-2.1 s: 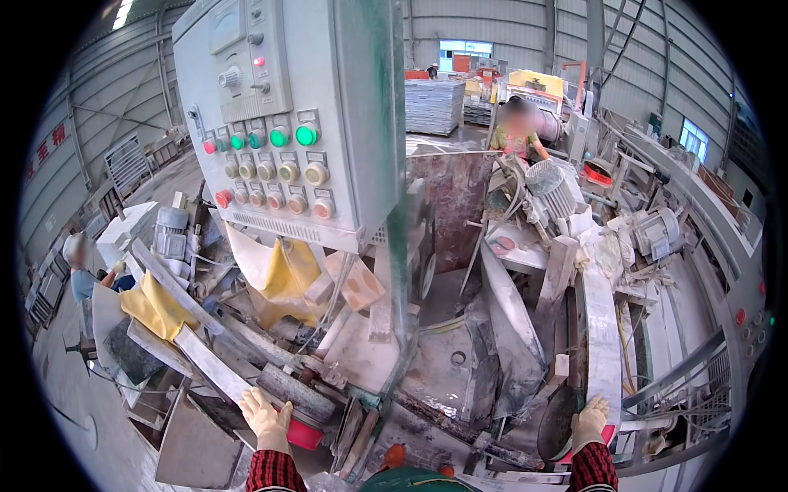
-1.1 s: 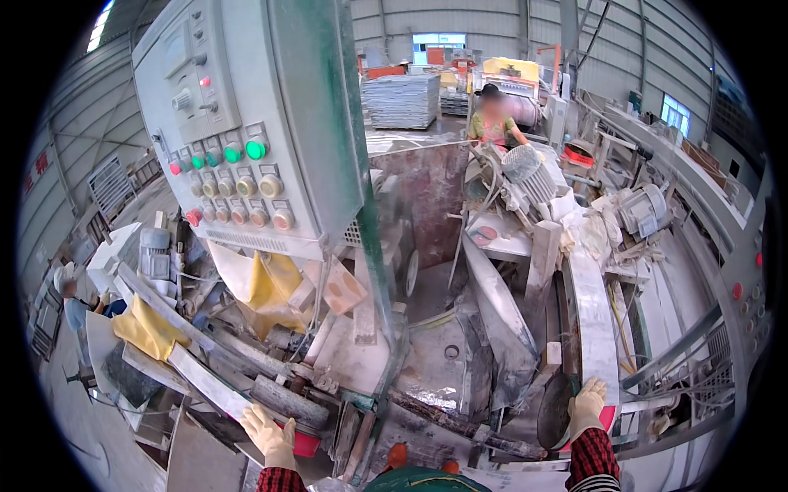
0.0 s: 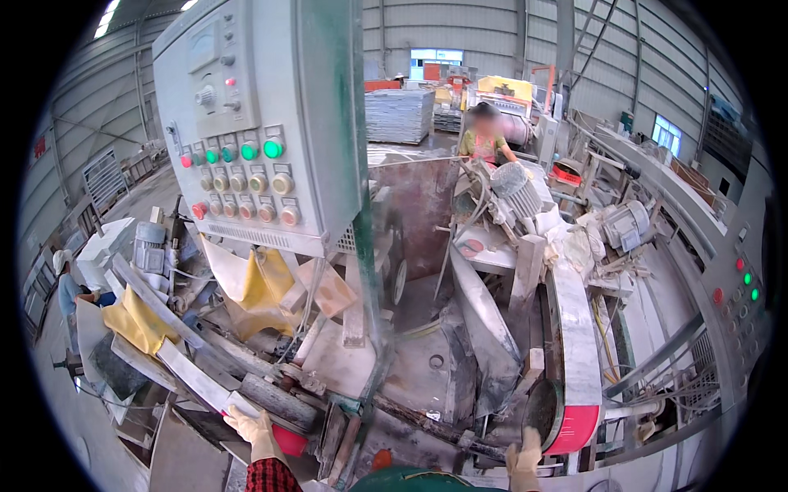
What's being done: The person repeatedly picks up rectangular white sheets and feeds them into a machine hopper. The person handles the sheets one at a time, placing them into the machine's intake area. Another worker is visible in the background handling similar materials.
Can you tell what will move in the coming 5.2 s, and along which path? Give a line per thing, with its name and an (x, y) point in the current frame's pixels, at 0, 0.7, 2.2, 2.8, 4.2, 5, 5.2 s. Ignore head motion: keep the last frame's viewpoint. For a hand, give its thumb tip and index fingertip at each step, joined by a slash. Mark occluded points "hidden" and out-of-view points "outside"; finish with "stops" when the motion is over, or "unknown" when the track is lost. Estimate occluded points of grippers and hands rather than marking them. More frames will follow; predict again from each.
white marble tile: (241, 408) (261, 411) (575, 412) (575, 411) (581, 398) hidden hidden
left hand: (258, 408)/(228, 408) (281, 429)/(251, 408) (261, 419)/(258, 400) (261, 419)/(261, 405) (259, 405)/(234, 396) (265, 403)/(237, 397) (269, 403)/(238, 389)
right hand: (515, 445)/(528, 431) (467, 463)/(470, 462) (566, 416)/(586, 418) (567, 411)/(582, 420) (561, 401)/(580, 388) (558, 420)/(582, 411) (555, 413)/(577, 405)

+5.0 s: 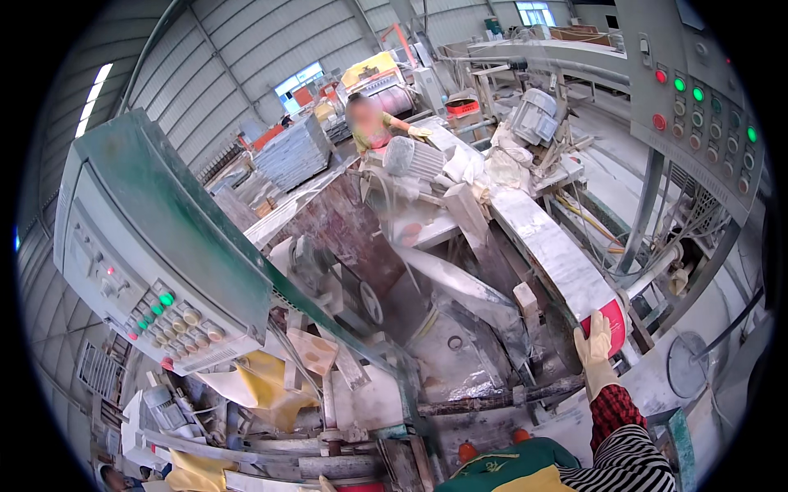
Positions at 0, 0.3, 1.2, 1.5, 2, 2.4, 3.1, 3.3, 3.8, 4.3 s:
white marble tile: hidden hidden (468, 378) (585, 331) (598, 315) (597, 313) (597, 310) (596, 309) (595, 305) (592, 301)
left hand: (328, 479)/(306, 488) (330, 477)/(300, 481) (460, 412)/(449, 378) (328, 466)/(307, 458) outside/(317, 483) outside/(326, 483) (311, 483)/(300, 486) (308, 482)/(297, 486) stops
right hand: (581, 332)/(599, 310) (574, 329)/(590, 308) (475, 382)/(477, 359) (574, 341)/(594, 324) (593, 324)/(609, 310) (594, 318)/(609, 309) (586, 325)/(604, 302) (570, 333)/(590, 299) stops

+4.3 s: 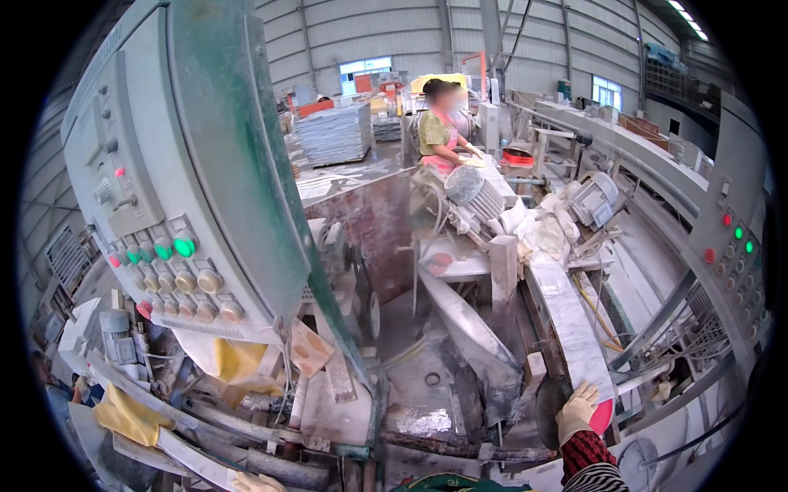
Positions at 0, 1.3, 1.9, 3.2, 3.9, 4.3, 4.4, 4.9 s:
white marble tile: hidden hidden (413, 430) (591, 401) (597, 401) (596, 396) stops
left hand: (256, 476)/(240, 477) (276, 476)/(252, 470) (414, 452)/(412, 422) (260, 478)/(244, 466) (261, 475)/(236, 465) (261, 476)/(237, 470) (259, 474)/(235, 470) (254, 468)/(232, 469)
right hand: (566, 413)/(590, 383) (563, 415)/(592, 399) (441, 438)/(444, 419) (584, 408)/(602, 407) (575, 412)/(592, 392) (574, 406)/(585, 386) (574, 406)/(585, 386) (564, 416)/(586, 384)

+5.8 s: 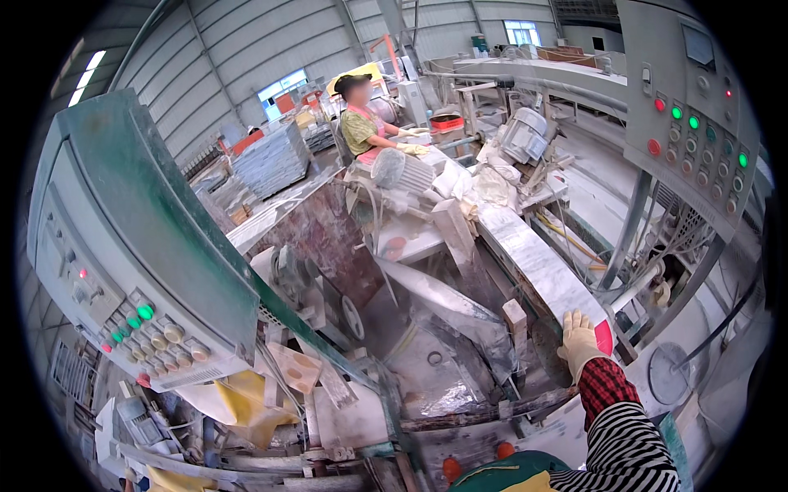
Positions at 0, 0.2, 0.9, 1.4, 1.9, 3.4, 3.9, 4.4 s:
white marble tile: hidden hidden hidden hidden hidden (513, 387) (484, 391) (474, 404)
left hand: outside outside outside outside outside (312, 488)/(288, 479) (299, 490)/(276, 487) (465, 404)/(452, 374)

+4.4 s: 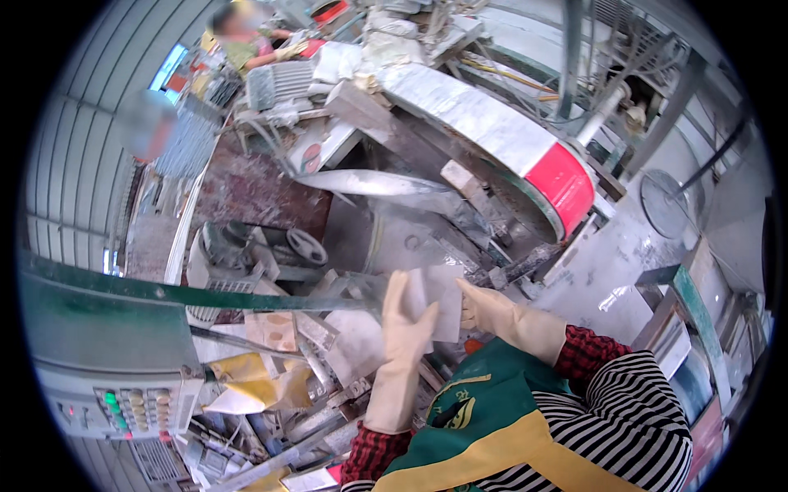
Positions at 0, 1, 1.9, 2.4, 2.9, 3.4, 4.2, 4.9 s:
white marble tile: (445, 303) (573, 264) (676, 355) (675, 368) hidden hidden hidden hidden
white marble tile: (415, 295) (565, 263) (672, 351) (673, 360) hidden hidden hidden hidden
left hand: (433, 308)/(405, 278) (549, 304)/(553, 288) (413, 305)/(409, 297) (368, 329)/(367, 323) (324, 431)/(303, 440) (338, 451)/(330, 461) stops
right hand: (459, 282)/(442, 293) (550, 268)/(565, 257) (666, 356)/(695, 355) (613, 320)/(626, 299) (537, 276)/(536, 265) (519, 259)/(513, 248) (536, 291)/(534, 285) (539, 286)/(539, 278)

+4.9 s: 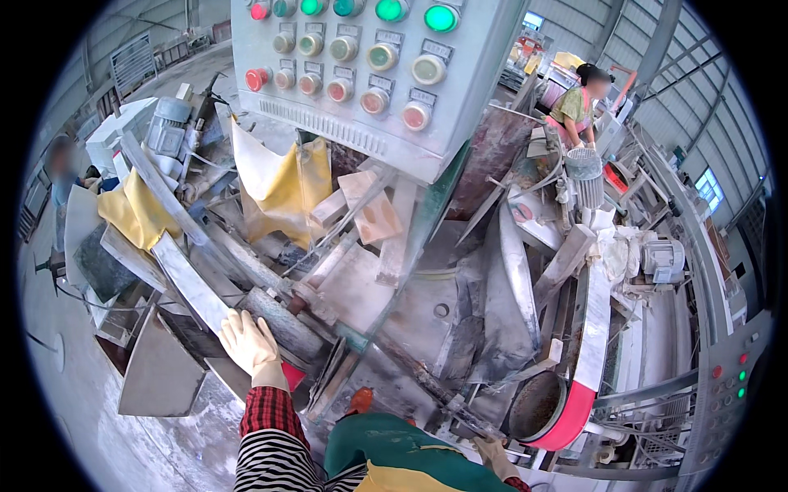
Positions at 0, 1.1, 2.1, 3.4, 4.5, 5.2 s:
white marble tile: hidden (239, 339) (230, 327) (247, 333) (554, 394) (573, 403)
left hand: (259, 320)/(243, 313) (271, 332)/(257, 323) (268, 341)/(246, 319) (273, 352)/(257, 325) (273, 340)/(254, 315) (242, 316)/(216, 292)
right hand: (473, 440)/(474, 436) (476, 436)/(479, 430) (474, 424)/(476, 418) (469, 446)/(470, 440) (549, 400)/(564, 388) (572, 405)/(580, 404)

